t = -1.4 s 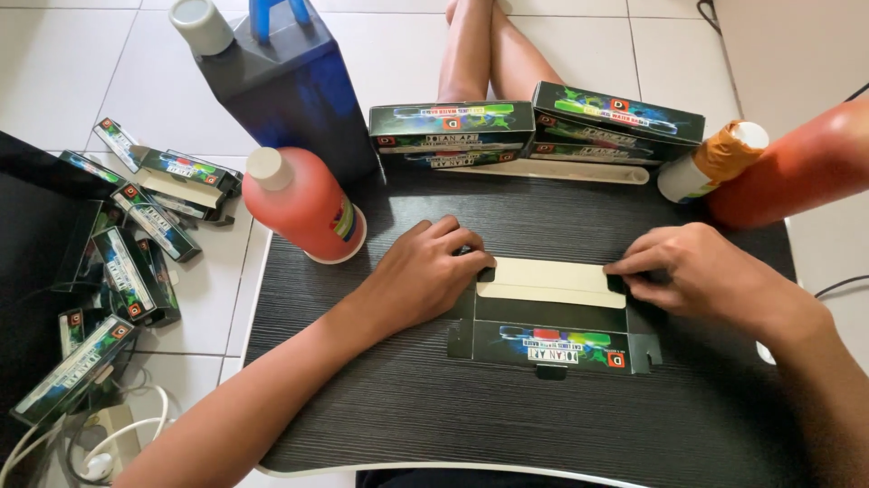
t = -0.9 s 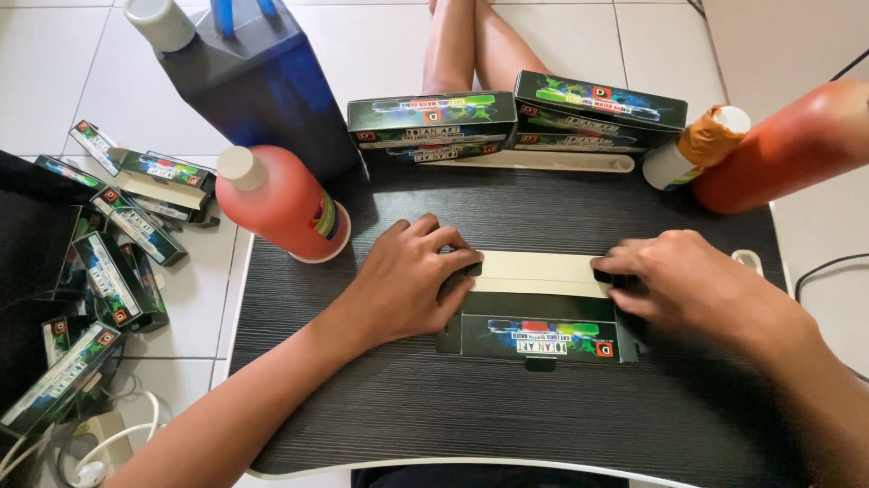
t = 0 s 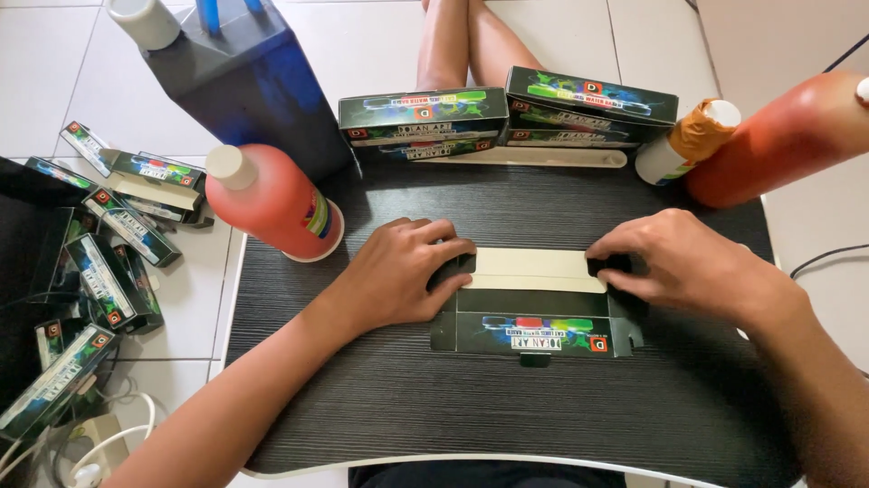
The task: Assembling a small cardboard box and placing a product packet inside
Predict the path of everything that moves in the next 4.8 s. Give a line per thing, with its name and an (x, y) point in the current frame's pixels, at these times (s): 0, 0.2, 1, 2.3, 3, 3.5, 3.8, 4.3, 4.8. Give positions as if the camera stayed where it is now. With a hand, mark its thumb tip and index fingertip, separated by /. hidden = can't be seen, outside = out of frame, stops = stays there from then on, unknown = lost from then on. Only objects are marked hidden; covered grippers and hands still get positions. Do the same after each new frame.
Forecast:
flat black printed cardboard box with cream inside: (532, 304) (536, 302) (534, 303) (528, 307) (527, 307) (525, 304) (521, 305) (525, 313) (526, 340)
left hand: (463, 273)/(470, 248) (463, 256)/(467, 250) (459, 268)/(472, 247) (459, 253)/(447, 243) (464, 261)/(498, 227) (493, 282)/(504, 239) (470, 262)/(472, 240) (476, 288)/(465, 255) (481, 333)/(500, 244)
right hand: (613, 279)/(597, 262) (619, 269)/(599, 253) (616, 283)/(588, 251) (601, 274)/(598, 259) (588, 253)/(567, 236) (551, 267)/(528, 244) (598, 265)/(587, 264) (566, 285)/(582, 256) (564, 308)/(568, 276)

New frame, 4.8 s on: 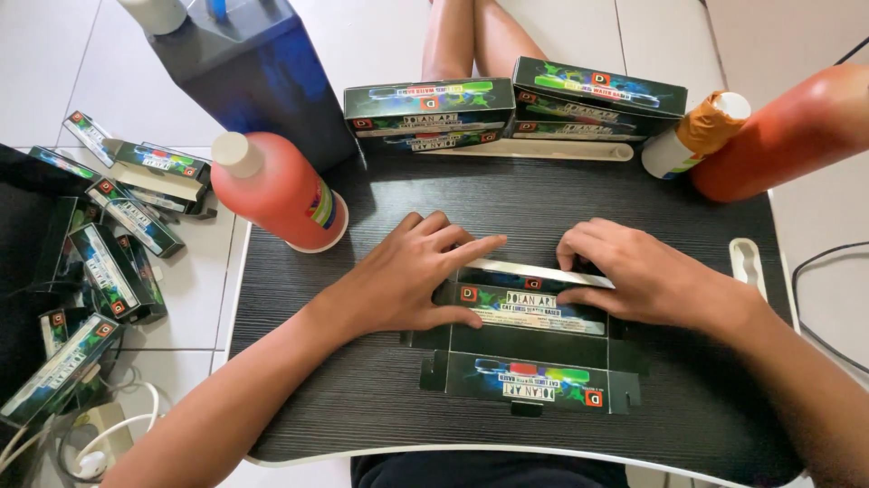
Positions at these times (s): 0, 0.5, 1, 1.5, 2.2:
flat black printed cardboard box with cream inside: (528, 333) (524, 306) (522, 263) (516, 271) (501, 276)
left hand: (483, 326)/(503, 236) (444, 282)/(488, 259) (446, 285)/(478, 263) (451, 298)/(480, 273) (475, 287)/(484, 241)
right hand: (567, 301)/(572, 269) (598, 286)/(569, 261) (591, 284)/(568, 253) (543, 278)/(535, 231) (525, 292)/(513, 244)

